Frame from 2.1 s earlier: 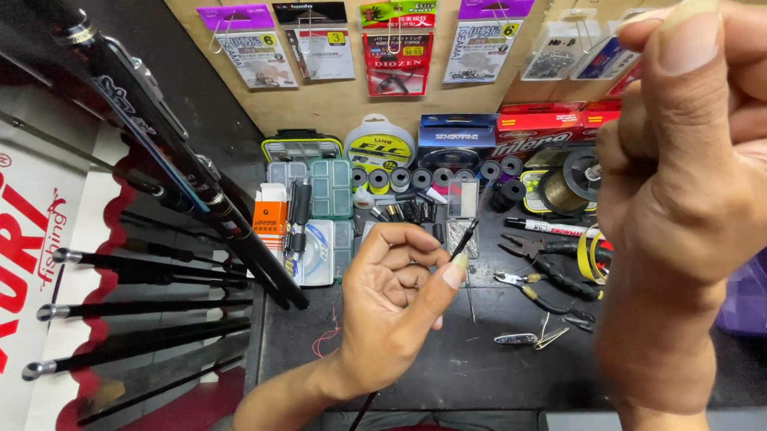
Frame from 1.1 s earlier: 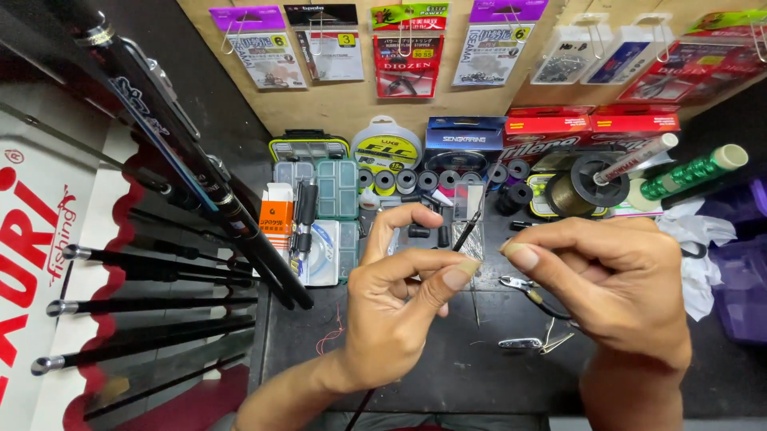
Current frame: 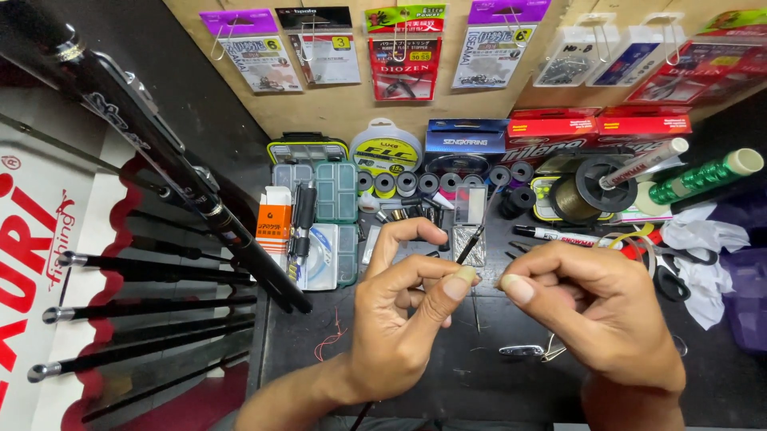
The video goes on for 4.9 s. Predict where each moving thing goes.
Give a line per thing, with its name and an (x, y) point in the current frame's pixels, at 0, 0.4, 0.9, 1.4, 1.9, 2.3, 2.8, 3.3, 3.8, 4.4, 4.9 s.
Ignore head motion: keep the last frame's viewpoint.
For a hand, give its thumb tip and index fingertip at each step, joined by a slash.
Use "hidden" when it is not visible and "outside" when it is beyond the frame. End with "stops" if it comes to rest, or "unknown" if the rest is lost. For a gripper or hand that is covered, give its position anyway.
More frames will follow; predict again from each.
thin black fishing rod tip section: (466, 250) (463, 242) (478, 249) (476, 256) (474, 258) (474, 253) (479, 256) (488, 258) (474, 259) (460, 268) (463, 268)
left hand: (461, 283)/(468, 283) (457, 275)/(461, 274) (470, 274)/(452, 238) (471, 278)/(458, 244) (468, 279)/(469, 249) (460, 280)/(474, 255) (460, 283)/(476, 264) (467, 285)/(484, 263) (455, 280)/(455, 271) (445, 269)/(447, 266) (448, 271)/(447, 268)
right hand: (512, 285)/(511, 297) (535, 273)/(531, 281) (518, 261)/(518, 263) (497, 261)/(498, 262) (495, 263)/(497, 255) (488, 293)/(504, 191) (508, 273)/(484, 250) (493, 266)/(487, 249) (478, 274)/(474, 261) (483, 275)/(481, 280) (488, 273)/(491, 284)

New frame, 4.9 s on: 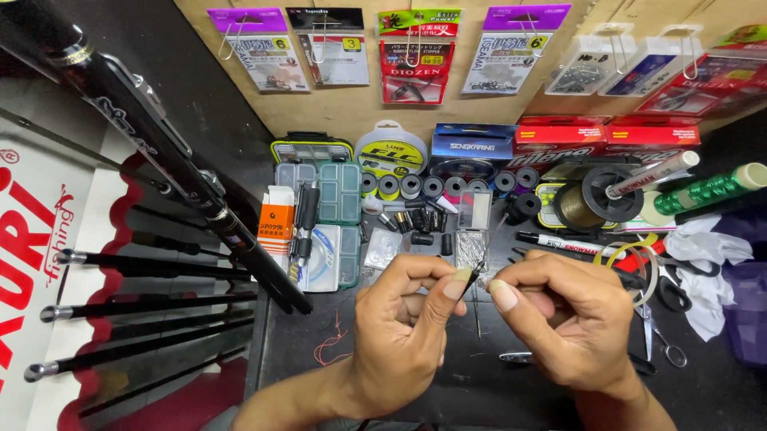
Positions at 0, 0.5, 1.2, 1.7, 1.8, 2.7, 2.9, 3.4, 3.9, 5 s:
left hand: (455, 283)/(454, 279) (458, 284)/(454, 280) (456, 285)/(456, 280) (459, 282)/(454, 278) (458, 281)/(454, 277) (455, 277)/(456, 274) (457, 276)/(457, 277) (461, 275)/(457, 268) (478, 307)/(459, 257) (470, 302)/(478, 268)
right hand: (496, 287)/(498, 298) (496, 288)/(497, 298) (494, 289)/(496, 296) (495, 288)/(495, 297) (494, 289)/(496, 296) (490, 290)/(488, 300) (491, 291)/(488, 300) (483, 283)/(490, 289) (489, 272)/(499, 279) (517, 284)/(518, 292)

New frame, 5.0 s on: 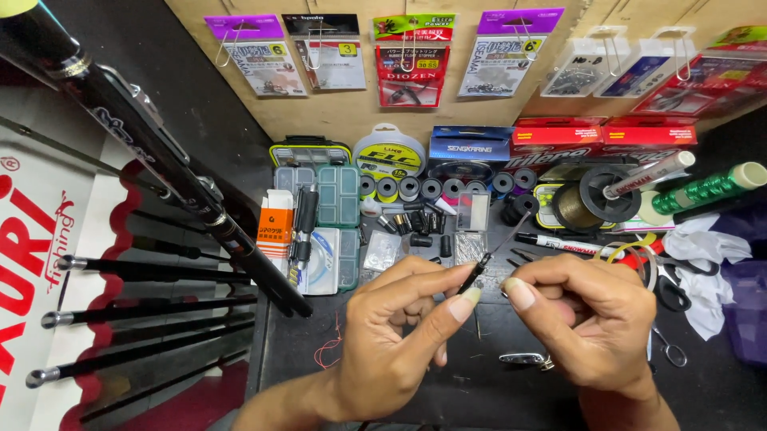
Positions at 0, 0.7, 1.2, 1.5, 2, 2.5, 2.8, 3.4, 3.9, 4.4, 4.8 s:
thin black fishing rod tip section: (471, 278) (471, 278) (473, 272) (470, 271) (471, 270) (472, 270) (472, 269) (490, 296) (505, 292) (490, 277) (493, 274)
left hand: (465, 305)/(474, 270) (467, 306)/(478, 276) (457, 298)/(486, 272) (457, 296)/(485, 270) (455, 293)/(485, 273) (454, 295)/(483, 267) (460, 298)/(480, 263) (482, 324)/(493, 297) (497, 323)/(509, 290) (486, 302)/(496, 272) (482, 301)/(504, 275)
right hand: (513, 287)/(515, 294) (514, 283)/(516, 289) (510, 284)/(515, 294) (509, 286)/(514, 296) (507, 288)/(512, 295) (509, 286)/(514, 294) (511, 284)/(515, 294) (542, 303)/(545, 314) (561, 313)/(563, 323) (545, 295)/(548, 306) (552, 289)/(551, 297)

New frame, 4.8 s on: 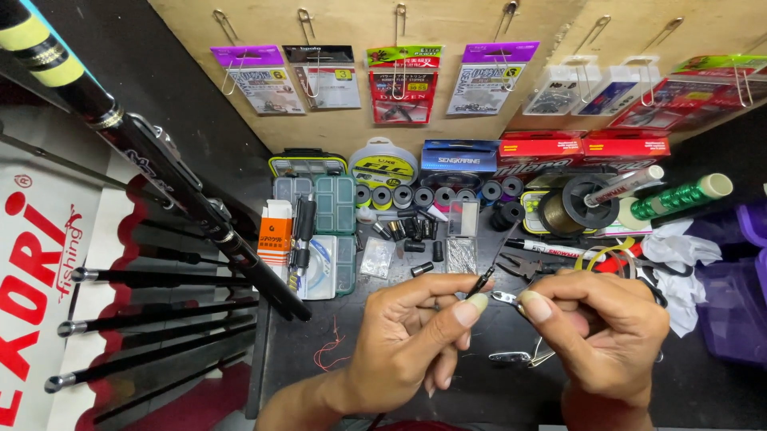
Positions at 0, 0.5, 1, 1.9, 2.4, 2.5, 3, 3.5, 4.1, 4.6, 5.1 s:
left hand: (467, 310)/(488, 285) (466, 305)/(496, 284) (476, 310)/(478, 304) (476, 306)/(476, 295) (459, 300)/(477, 291) (459, 299)/(480, 288) (470, 302)/(477, 291) (473, 305)/(478, 270) (463, 299)/(482, 275) (470, 302)/(475, 292) (478, 310)/(470, 286)

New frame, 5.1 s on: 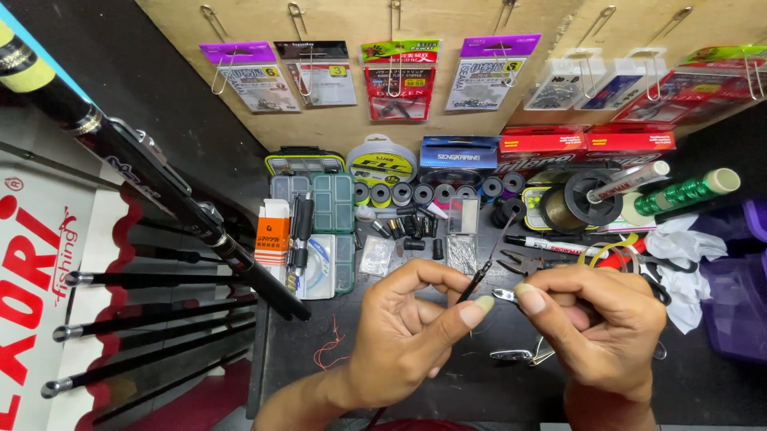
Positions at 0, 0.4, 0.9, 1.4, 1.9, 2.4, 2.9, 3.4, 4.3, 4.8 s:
thin black fishing rod tip section: (472, 285) (472, 284) (454, 284) (456, 284) (456, 301) (459, 308) (469, 308) (469, 304) (468, 296) (454, 292)
metal nail clipper with raised lever: (542, 354) (542, 354) (542, 354) (542, 354) (543, 352) (549, 363) (556, 361) (514, 331) (511, 327) (563, 337)
left hand: (477, 314)/(469, 289) (470, 308)/(467, 296) (475, 294)/(462, 289) (477, 295)/(474, 293) (478, 314)/(476, 308) (479, 321)/(472, 319) (489, 320)/(482, 319) (485, 314)/(483, 310) (481, 304)/(479, 302) (472, 300)/(467, 297)
right hand: (525, 289)/(526, 295) (518, 290)/(520, 298) (499, 289)/(502, 295) (541, 314)/(542, 290) (536, 356)/(547, 366) (550, 359)/(552, 373) (560, 391)/(626, 335) (503, 361)/(567, 341) (511, 347)/(557, 331) (547, 358)/(554, 319)

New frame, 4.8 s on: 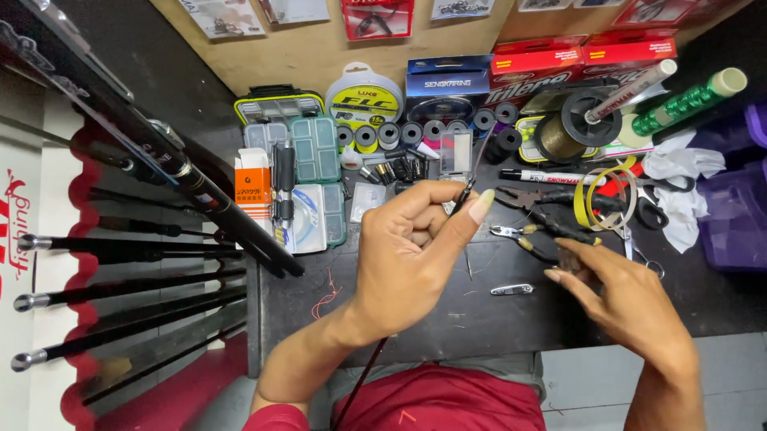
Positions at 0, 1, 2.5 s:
thin black fishing rod tip section: (460, 201) (452, 199) (483, 171)
left hand: (481, 206)/(474, 207) (475, 209)/(473, 211) (477, 195)/(476, 173)
right hand: (553, 282)/(558, 244) (552, 176)/(446, 156) (533, 187)/(530, 198)

